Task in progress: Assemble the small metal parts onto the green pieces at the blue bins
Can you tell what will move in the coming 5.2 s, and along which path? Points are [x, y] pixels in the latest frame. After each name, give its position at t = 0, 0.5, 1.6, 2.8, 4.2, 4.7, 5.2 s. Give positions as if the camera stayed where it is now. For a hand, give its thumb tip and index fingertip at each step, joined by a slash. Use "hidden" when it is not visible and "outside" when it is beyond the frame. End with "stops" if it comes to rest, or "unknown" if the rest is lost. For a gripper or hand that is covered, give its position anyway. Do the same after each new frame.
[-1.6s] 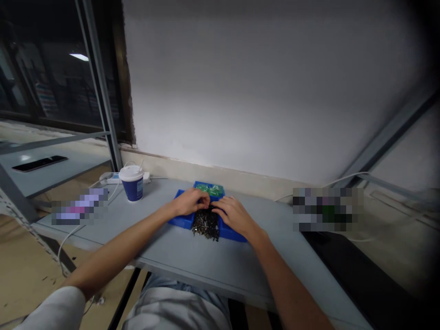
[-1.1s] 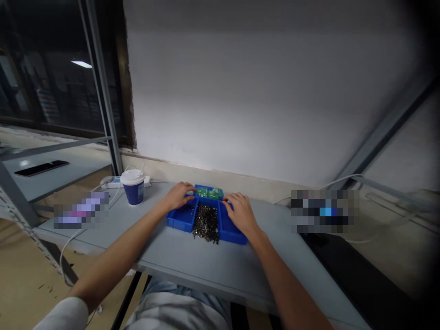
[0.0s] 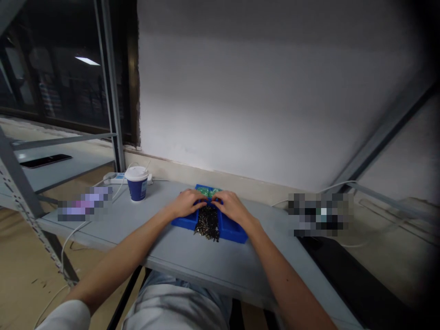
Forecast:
left hand: [206, 203]/[209, 200] [201, 204]/[206, 204] [202, 203]/[203, 205] stops
right hand: [213, 201]/[210, 202] [206, 204]/[203, 203] [206, 203]/[203, 202] [205, 203]/[203, 203] [222, 196]/[226, 203] [206, 213]/[207, 216] [209, 216]/[207, 216]

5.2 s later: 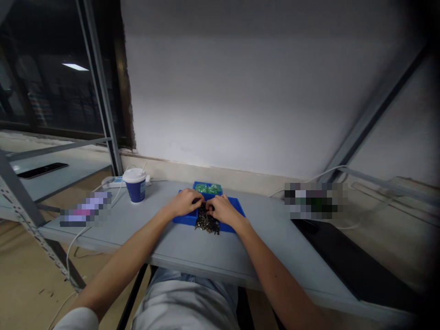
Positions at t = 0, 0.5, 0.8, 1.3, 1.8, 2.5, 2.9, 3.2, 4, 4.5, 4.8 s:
small dark metal part: hidden [206, 203] [207, 197] [203, 193] stops
left hand: [202, 201]/[203, 205] [202, 202]/[203, 205] [202, 199]/[207, 198] [201, 197]/[206, 195] [201, 196]/[204, 197] [201, 196]/[203, 198] [201, 197]/[204, 198] [202, 198]/[205, 199] [201, 198]/[203, 200] stops
right hand: [209, 212]/[207, 212] [211, 208]/[206, 211] [210, 201]/[206, 202] [208, 195]/[204, 196] [207, 194]/[203, 194] [207, 197]/[202, 189] [206, 196]/[202, 189] [206, 195]/[201, 190] [206, 197]/[203, 196] stops

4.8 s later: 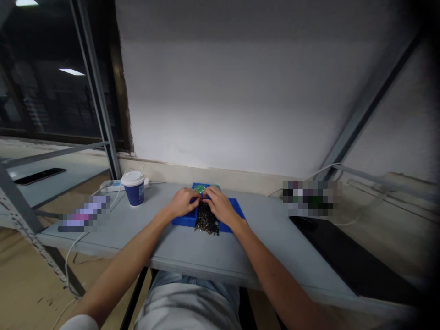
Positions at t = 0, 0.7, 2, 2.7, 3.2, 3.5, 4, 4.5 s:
left hand: [200, 200]/[201, 203] [200, 200]/[200, 203] [205, 204]/[206, 205] [209, 202]/[209, 203] [210, 203]/[207, 205] [209, 199]/[206, 200] [209, 191]/[209, 193] [208, 193]/[208, 194]
right hand: [204, 199]/[201, 198] [204, 200]/[200, 196] [226, 189]/[230, 200] [222, 185]/[230, 201] [220, 187]/[226, 202] [219, 189]/[222, 199] [212, 197]/[210, 195] [213, 194]/[210, 194]

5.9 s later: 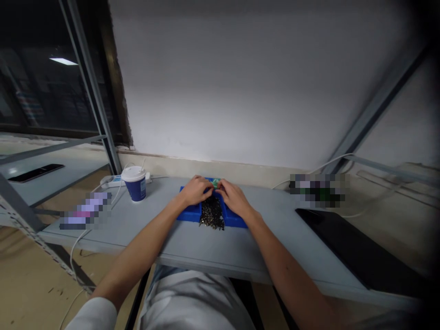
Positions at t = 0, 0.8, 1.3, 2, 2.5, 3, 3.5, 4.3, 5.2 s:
small dark metal part: hidden hidden hidden hidden hidden hidden [215, 199] [214, 188] [209, 192]
left hand: [212, 190]/[213, 192] [212, 190]/[213, 192] [213, 191]/[214, 192] [214, 192]/[215, 192] [212, 201]/[217, 205] [210, 202]/[215, 204] [210, 202]/[217, 204] [211, 191]/[216, 190] [206, 194]/[208, 195]
right hand: [217, 189]/[216, 189] [217, 190]/[214, 189] [216, 191]/[214, 191] [218, 189]/[215, 192] [229, 183]/[229, 193] [227, 181]/[227, 192] [226, 182]/[226, 193] [215, 191]/[214, 191] [214, 193]/[211, 193]

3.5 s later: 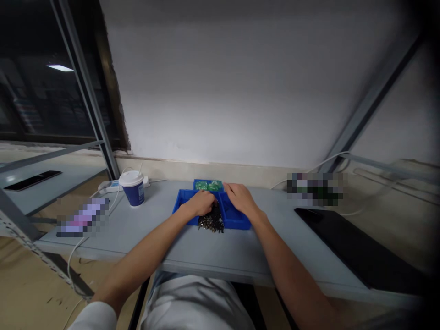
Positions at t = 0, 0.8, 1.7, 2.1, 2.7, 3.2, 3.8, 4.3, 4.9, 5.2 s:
small dark metal part: [214, 202] [212, 191] [207, 195] [207, 194] [207, 195] [207, 195] hidden hidden hidden hidden
small dark metal part: hidden hidden hidden hidden hidden hidden hidden [205, 203] [205, 192] [207, 196]
left hand: [209, 204]/[216, 206] [209, 193]/[215, 192] [205, 197]/[206, 198] [204, 197]/[206, 199] [206, 198]/[207, 200] [206, 198]/[206, 201] [207, 199]/[210, 195] [202, 205]/[204, 205] [205, 195]/[205, 197] [206, 198]/[206, 199]
right hand: [224, 184]/[224, 195] [213, 193]/[212, 193] [212, 196]/[209, 196] [211, 198]/[208, 197] [209, 198]/[209, 198] [209, 197]/[208, 198] [216, 192]/[216, 196] [227, 183]/[230, 193] [216, 191]/[217, 196] [209, 200]/[207, 202]

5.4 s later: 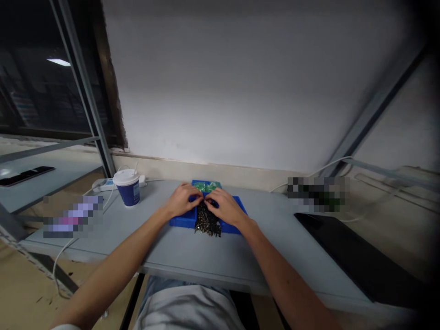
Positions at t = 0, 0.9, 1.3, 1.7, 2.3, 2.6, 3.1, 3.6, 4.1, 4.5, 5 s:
left hand: [203, 199]/[203, 200] [203, 199]/[206, 200] [202, 199]/[205, 199] [202, 199]/[205, 200] [202, 197]/[204, 198] [202, 198]/[205, 198] [202, 199]/[205, 200] [202, 199]/[205, 199] [203, 198]/[204, 199] [203, 198]/[204, 200] [191, 192]/[187, 197]

